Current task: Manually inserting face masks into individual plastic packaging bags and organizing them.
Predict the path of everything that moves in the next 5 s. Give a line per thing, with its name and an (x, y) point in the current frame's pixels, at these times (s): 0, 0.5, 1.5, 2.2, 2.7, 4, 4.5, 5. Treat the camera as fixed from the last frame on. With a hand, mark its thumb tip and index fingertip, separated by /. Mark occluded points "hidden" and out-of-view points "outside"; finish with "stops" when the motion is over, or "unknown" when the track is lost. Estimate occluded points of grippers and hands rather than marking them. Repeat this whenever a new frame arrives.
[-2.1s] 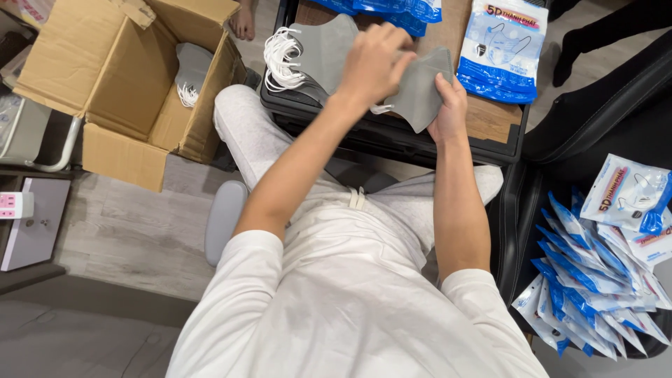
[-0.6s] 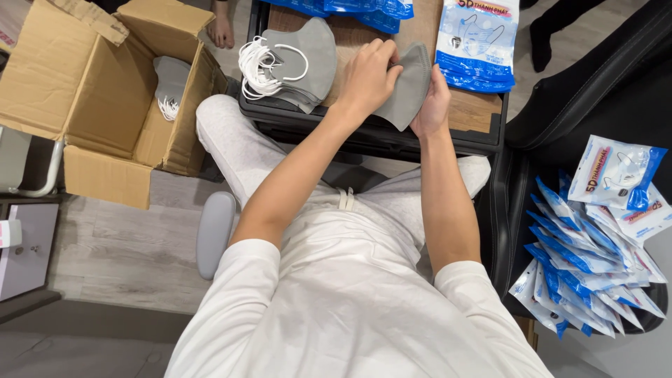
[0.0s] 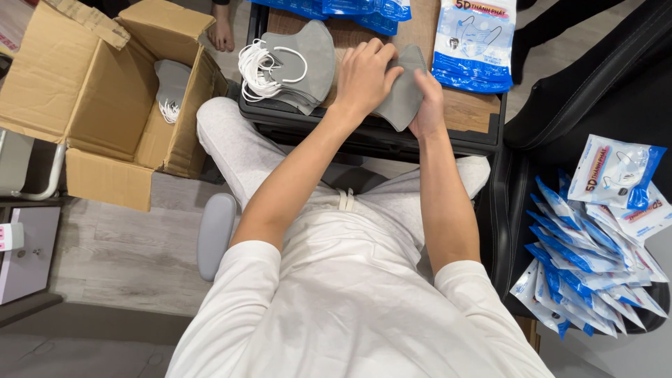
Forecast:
gray face mask: (301, 60) (310, 59) (359, 55) (401, 88) (399, 89) hidden hidden hidden
gray face mask: hidden hidden hidden (301, 61) (301, 61) (363, 53) (402, 89) (400, 91)
left hand: (400, 68)/(392, 61) (323, 35)/(315, 19) (345, 34)/(340, 28) (401, 65)/(398, 57) (399, 60)/(394, 32) (354, 28)/(354, 22) (403, 65)/(398, 61) (404, 64)/(391, 60)
right hand: (415, 69)/(401, 63) (411, 71)/(404, 63) (412, 72)/(403, 62) (430, 65)/(403, 55) (412, 70)/(404, 62) (413, 71)/(405, 61) (431, 66)/(402, 58) (410, 73)/(405, 64)

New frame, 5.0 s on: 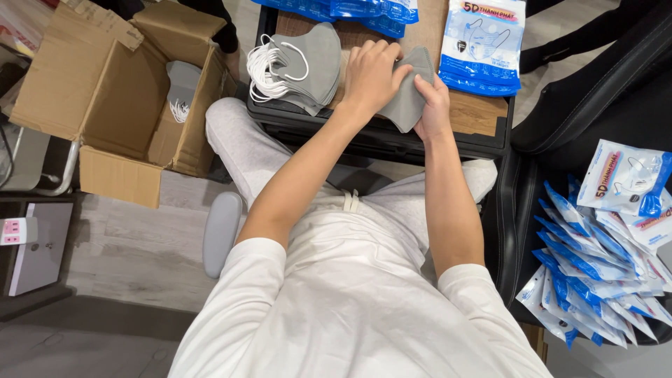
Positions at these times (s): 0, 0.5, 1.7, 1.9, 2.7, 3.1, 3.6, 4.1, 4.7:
bunch of gray face masks: (405, 92) (400, 88) (410, 89) (412, 89) (395, 76) (392, 66) (397, 67) (405, 84) (415, 105)
blue and white plastic mask bag: (482, 44) (482, 44) (482, 44) (482, 44) (482, 35) (474, 34) (481, 32) (403, 73) (371, 64)
gray face mask: (309, 62) (315, 61) (409, 88) (412, 88) hidden hidden hidden hidden hidden
left hand: (410, 65)/(397, 62) (328, 52)/(311, 30) (400, 69)/(396, 61) (406, 69)/(404, 62) (469, 67)/(484, 56) (463, 65)/(473, 75) (479, 51)/(489, 56) (376, 50)/(368, 51) (396, 111)/(408, 89)
right hand: (416, 75)/(411, 66) (416, 74)/(411, 66) (442, 66)/(409, 59) (438, 66)/(408, 61) (414, 73)/(415, 58) (420, 71)/(419, 54) (487, 161)/(485, 144) (411, 75)/(411, 57) (407, 79)/(414, 61)

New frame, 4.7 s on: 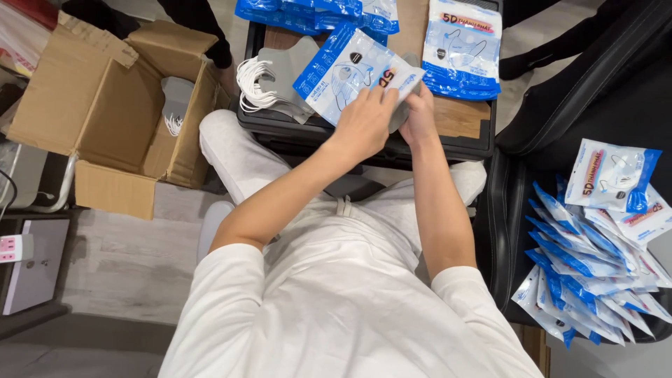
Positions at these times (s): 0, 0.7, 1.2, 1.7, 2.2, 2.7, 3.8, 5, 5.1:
bunch of gray face masks: (399, 113) (390, 99) (423, 89) (385, 106) (396, 118) (408, 116) hidden hidden hidden
blue and white plastic mask bag: (355, 76) (339, 67) (320, 67) (333, 77) (342, 87) (364, 90) (412, 115) (351, 187) (350, 187)
left hand: (382, 119)/(391, 99) (357, 106)/(366, 107) (346, 99)/(357, 96) (372, 121)/(355, 102) (369, 137)/(394, 95) (378, 138)/(406, 101) (407, 189)/(408, 111) (362, 172)/(350, 178) (359, 172)/(346, 180)
right hand: (390, 88)/(395, 72) (387, 95)/(388, 84) (437, 87)/(432, 71) (386, 108)/(393, 83) (396, 119)/(403, 112) (399, 104)/(409, 104) (415, 115)/(418, 105) (362, 173)/(368, 178) (356, 179)/(362, 177)

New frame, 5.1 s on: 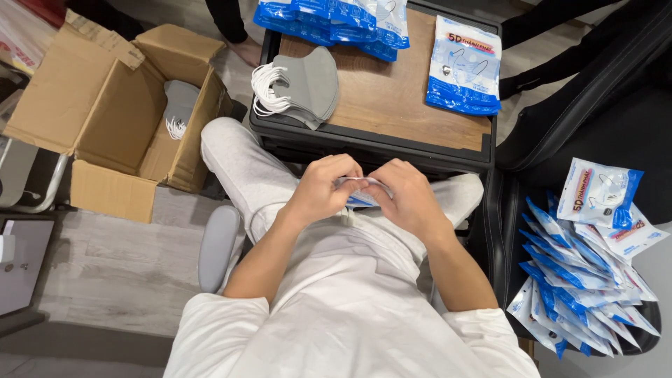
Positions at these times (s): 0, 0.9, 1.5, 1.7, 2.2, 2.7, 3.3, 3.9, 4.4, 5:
blue and white plastic mask bag: (361, 192) (363, 154) (616, 199) (614, 213) (599, 210) stops
bunch of gray face masks: hidden hidden hidden hidden hidden (314, 84) (374, 107) (389, 114) stops
gray face mask: hidden hidden hidden hidden hidden hidden (301, 80) (301, 80) (314, 84) (350, 80)
left hand: (367, 179)/(355, 187) (334, 153)/(323, 166) (376, 210)/(371, 197) (355, 200)/(348, 187) (343, 181)/(338, 174) (326, 81)/(310, 49) (375, 90)/(374, 88) (372, 77)/(370, 70) (313, 72)/(306, 59) (348, 58)/(348, 50)
right hand: (363, 186)/(369, 184) (361, 198)/(397, 156) (604, 199)/(618, 195) (639, 213)/(607, 203) (638, 196)/(622, 193) (438, 96)/(436, 95) (419, 101)/(393, 94) (398, 99)/(396, 100) (394, 96)/(392, 93) (400, 96)/(394, 91)

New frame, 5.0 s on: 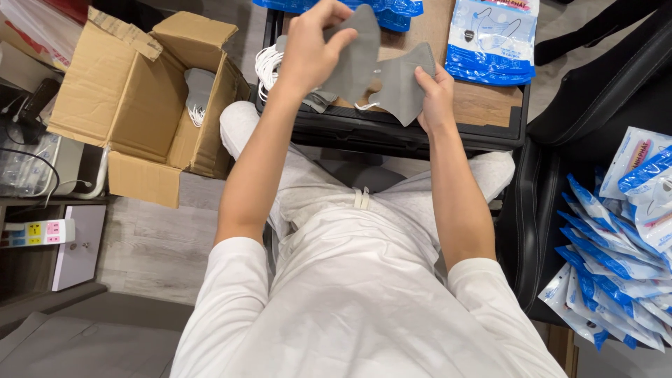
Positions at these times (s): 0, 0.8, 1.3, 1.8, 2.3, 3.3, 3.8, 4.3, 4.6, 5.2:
gray face mask: (351, 55) (410, 86) (408, 86) (402, 85) (403, 85) hidden hidden hidden hidden hidden
gray face mask: hidden (313, 63) (313, 63) (320, 63) (328, 56) (411, 86) (410, 86) (403, 85) (402, 86) hidden
gray face mask: hidden hidden hidden hidden hidden (314, 64) (314, 64) (321, 65) (323, 59) (384, 79)
left hand: (353, 29)/(352, 20) (414, 67)/(406, 55) (412, 63)/(405, 55) (322, 53)/(307, 32) (315, 38)/(314, 39) (410, 68)/(403, 59) (408, 67)/(403, 62) (328, 50)/(315, 32) (324, 45)/(315, 24) (389, 52)/(387, 53)
right hand: (417, 66)/(410, 61) (427, 65)/(413, 57) (410, 74)/(411, 65) (409, 73)/(411, 65) (411, 74)/(412, 67) (439, 63)/(415, 58) (420, 67)/(414, 66) stops

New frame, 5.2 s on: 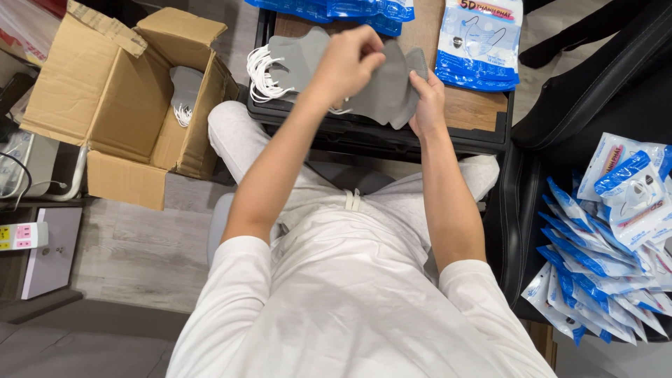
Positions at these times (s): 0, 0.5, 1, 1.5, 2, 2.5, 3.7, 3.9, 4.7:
bunch of gray face masks: (405, 90) (403, 91) (398, 92) (406, 89) (404, 90) (391, 90) (394, 95) (396, 93) (398, 91)
gray face mask: (378, 82) (403, 91) hidden hidden hidden hidden hidden hidden hidden
left hand: (383, 55)/(380, 56) (405, 65)/(397, 65) (402, 67)/(393, 71) (410, 64)/(402, 68) (411, 64)/(400, 70) (400, 65)/(386, 70) (400, 63)/(401, 53) (402, 67)/(400, 39) (387, 131)/(396, 68)
right hand: (411, 71)/(403, 64) (428, 68)/(404, 61) (474, 86)/(478, 71) (519, 193)/(533, 202) (531, 91)/(526, 82) (408, 82)/(415, 86) (400, 77)/(396, 74) (400, 74)/(399, 76) (406, 70)/(399, 69)

